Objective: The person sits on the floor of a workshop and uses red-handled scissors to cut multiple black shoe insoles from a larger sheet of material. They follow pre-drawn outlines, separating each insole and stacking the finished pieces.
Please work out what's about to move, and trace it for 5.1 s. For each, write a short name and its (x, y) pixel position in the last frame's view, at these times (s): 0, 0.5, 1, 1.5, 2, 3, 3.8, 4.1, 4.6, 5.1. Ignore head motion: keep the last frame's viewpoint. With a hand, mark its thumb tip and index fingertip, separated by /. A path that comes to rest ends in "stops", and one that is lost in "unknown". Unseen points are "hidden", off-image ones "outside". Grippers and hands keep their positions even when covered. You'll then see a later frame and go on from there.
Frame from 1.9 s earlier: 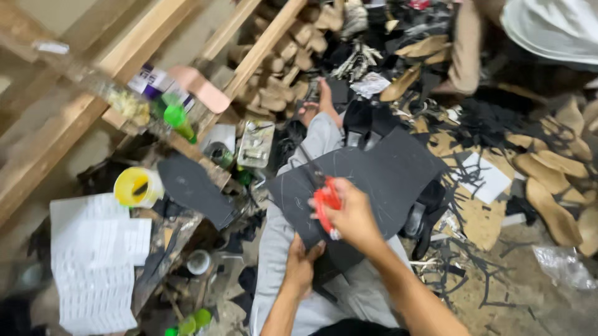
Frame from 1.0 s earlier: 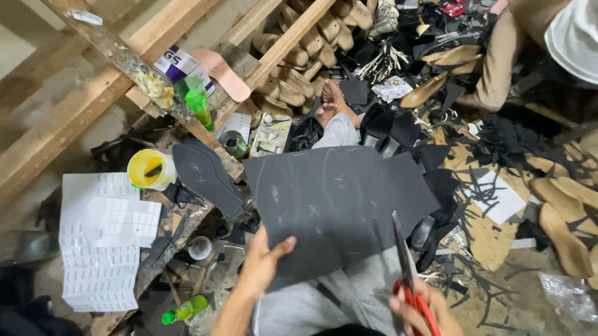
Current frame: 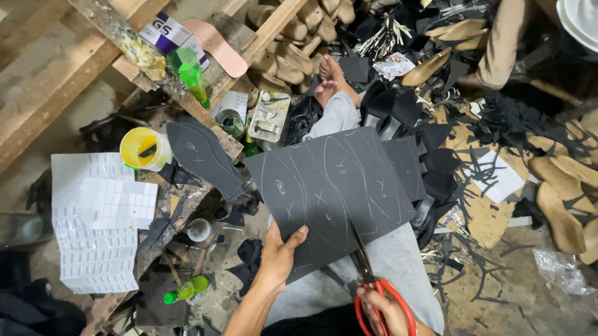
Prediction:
red-handled scissors: (370, 282) (366, 273) (376, 229) (364, 220) (364, 206) (369, 219) (343, 221) (343, 222) (344, 225) (348, 226)
black sheet cut into an insole: (327, 198) (326, 196) (321, 197) (315, 196) (312, 199) (254, 160) (290, 118) (291, 120) (289, 119) (297, 131)
left hand: (305, 229)/(298, 207) (306, 230)/(299, 209) (306, 232)/(297, 208) (303, 234)/(300, 213) (310, 238)/(312, 221) (277, 194)/(273, 174) (306, 167)/(301, 147) (306, 169)/(301, 147) (305, 168)/(300, 146) (313, 180)/(309, 159)
right hand: (361, 286)/(360, 295) (355, 261)/(364, 283) (363, 240)/(374, 256) (357, 225)/(364, 240) (353, 206)/(361, 222) (351, 219)/(355, 223) (328, 229)/(334, 221) (328, 229)/(336, 226) (331, 227)/(343, 239) (330, 224)/(335, 231)

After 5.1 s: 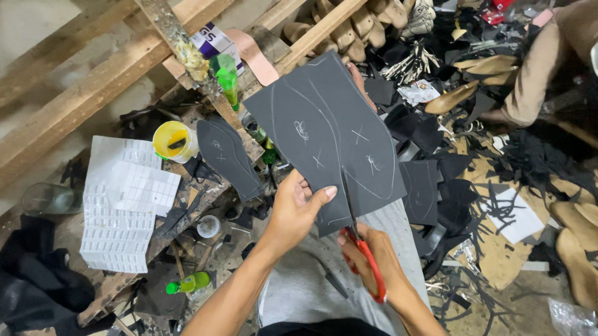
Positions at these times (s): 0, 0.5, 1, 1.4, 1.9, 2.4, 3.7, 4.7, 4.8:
red-handled scissors: (360, 243) (361, 246) (353, 236) (366, 238) (366, 246) (360, 232) stops
black sheet cut into an insole: (322, 142) (324, 151) (314, 154) (330, 174) (327, 181) (328, 191) (331, 220) (322, 231) (321, 240)
left hand: (332, 192)/(330, 171) (335, 196)/(334, 179) (319, 178)/(316, 172) (339, 201)/(339, 190) (326, 180)/(326, 175) (329, 190)/(330, 184) (334, 187)/(332, 178) (336, 201)/(335, 189) (342, 209)/(340, 198)
right hand: (342, 238)/(346, 246) (344, 239)/(352, 248) (345, 243)/(348, 248) (357, 237)/(342, 220) (353, 243)/(344, 235) (356, 231)/(352, 237) (352, 230)/(358, 244) stops

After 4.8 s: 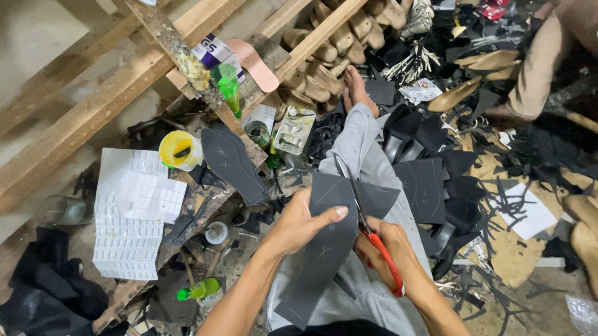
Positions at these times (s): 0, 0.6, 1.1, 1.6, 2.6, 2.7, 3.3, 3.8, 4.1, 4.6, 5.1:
black sheet cut into an insole: (325, 243) (323, 251) (316, 252) (309, 254) (284, 187) (282, 189) (288, 185) (288, 169) (291, 165) (293, 161) (293, 155)
left hand: (345, 212)/(343, 201) (346, 220)/(345, 212) (346, 224)/(347, 218) (344, 229)/(345, 222) (327, 191)/(326, 186) (329, 193)/(329, 190) (332, 196)/(332, 189) (334, 191)/(336, 189) (336, 191)/(338, 188) (335, 190)/(335, 185) (332, 188)/(334, 184)
right hand: (355, 234)/(361, 246) (360, 235)/(357, 238) (358, 234)/(361, 245) (360, 235)/(370, 251) (350, 229)/(356, 241) (347, 227)/(352, 237) (348, 225)/(348, 229) (350, 226)/(356, 235) (349, 226)/(358, 231) (353, 229)/(361, 242) (359, 234)/(366, 249)

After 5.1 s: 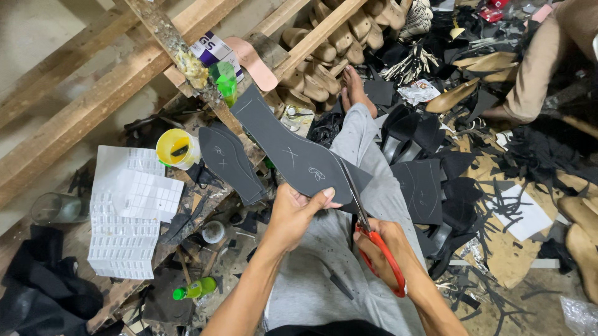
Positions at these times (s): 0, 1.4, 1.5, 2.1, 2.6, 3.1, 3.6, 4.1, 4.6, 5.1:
red-handled scissors: (368, 231) (381, 236) (384, 239) (393, 259) (377, 257) (370, 256) (373, 259) (374, 259) (379, 263) (386, 285)
black sheet cut into an insole: (292, 156) (323, 160) (326, 162) (347, 189) (341, 196) (331, 196) (332, 199) (338, 214) (341, 223) (344, 227)
left hand: (330, 189)/(332, 185) (352, 205)/(351, 195) (352, 206)/(350, 194) (349, 206)/(351, 186) (343, 207)/(346, 196) (335, 206)/(337, 195) (331, 194)/(335, 189) (337, 202)/(340, 197) stops
right hand: (356, 235)/(363, 250) (368, 235)/(380, 248) (371, 239)/(382, 254) (375, 262)/(382, 275) (358, 255)/(356, 254) (352, 254)/(344, 242) (354, 252)/(353, 258) (358, 250)/(352, 249) (363, 250)/(348, 245) (348, 248)/(352, 251)

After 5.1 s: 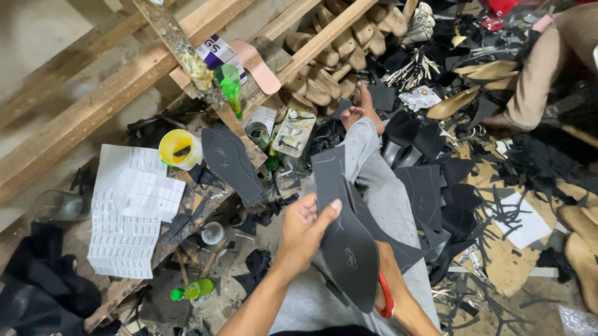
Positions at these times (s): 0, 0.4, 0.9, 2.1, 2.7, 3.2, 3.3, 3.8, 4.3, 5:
red-handled scissors: (384, 289) (389, 301) (388, 305) (369, 248) (373, 232) (376, 219) (367, 224) (341, 244) (341, 244) (341, 250)
black sheet cut into an insole: (344, 231) (350, 243) (347, 243) (351, 264) (330, 264) (284, 229) (275, 222) (262, 221) stops
left hand: (339, 202)/(343, 201) (343, 207)/(346, 202) (339, 207)/(342, 201) (339, 205)/(343, 205) (337, 213)/(334, 219) (322, 225)/(315, 205) (313, 214)/(304, 196) (306, 208)/(293, 190) (305, 207)/(293, 192) (308, 210)/(295, 195)
right hand: (347, 252)/(351, 255) (355, 242)/(346, 242) (351, 246)/(345, 240) (347, 251)/(342, 242) (360, 223)/(356, 240) (357, 225)/(353, 231) (350, 229)/(346, 239) (324, 250)/(328, 254) (323, 246)/(328, 252) (328, 248)/(338, 264)

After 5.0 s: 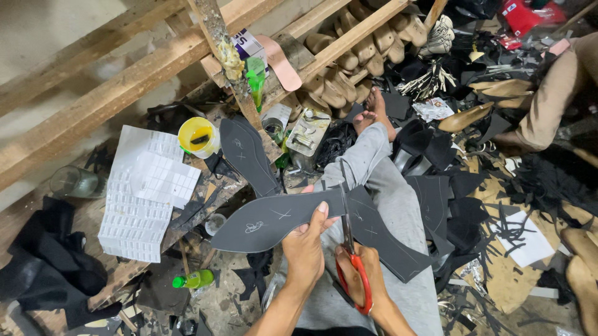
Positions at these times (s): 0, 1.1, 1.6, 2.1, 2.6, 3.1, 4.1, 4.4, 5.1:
red-handled scissors: (351, 250) (366, 228) (380, 227) (373, 223) (357, 231) (361, 230) (443, 243) (462, 242) (432, 249)
black sheet cut into an insole: (278, 217) (299, 185) (328, 213) (309, 201) (289, 200) (286, 200) (235, 155) stops
black offcut with one insole outline: (383, 238) (383, 238) (383, 238) (383, 238) (383, 238) (383, 238) (383, 238) (370, 231) (307, 202)
left hand: (323, 208)/(311, 191) (311, 208)/(305, 182) (267, 197)/(252, 188) (275, 199)/(288, 187) (283, 195)/(289, 182) (252, 189)/(287, 185) (350, 248)/(350, 236) (374, 240)/(374, 231) (350, 219)/(346, 204)
right hand: (339, 248)/(347, 264) (347, 234)/(349, 240) (356, 239)/(356, 232) (348, 242)/(347, 231) (337, 242)/(336, 239) (342, 241)/(339, 237) (419, 241)/(430, 236) (424, 236)/(436, 232) (412, 234)/(412, 239)

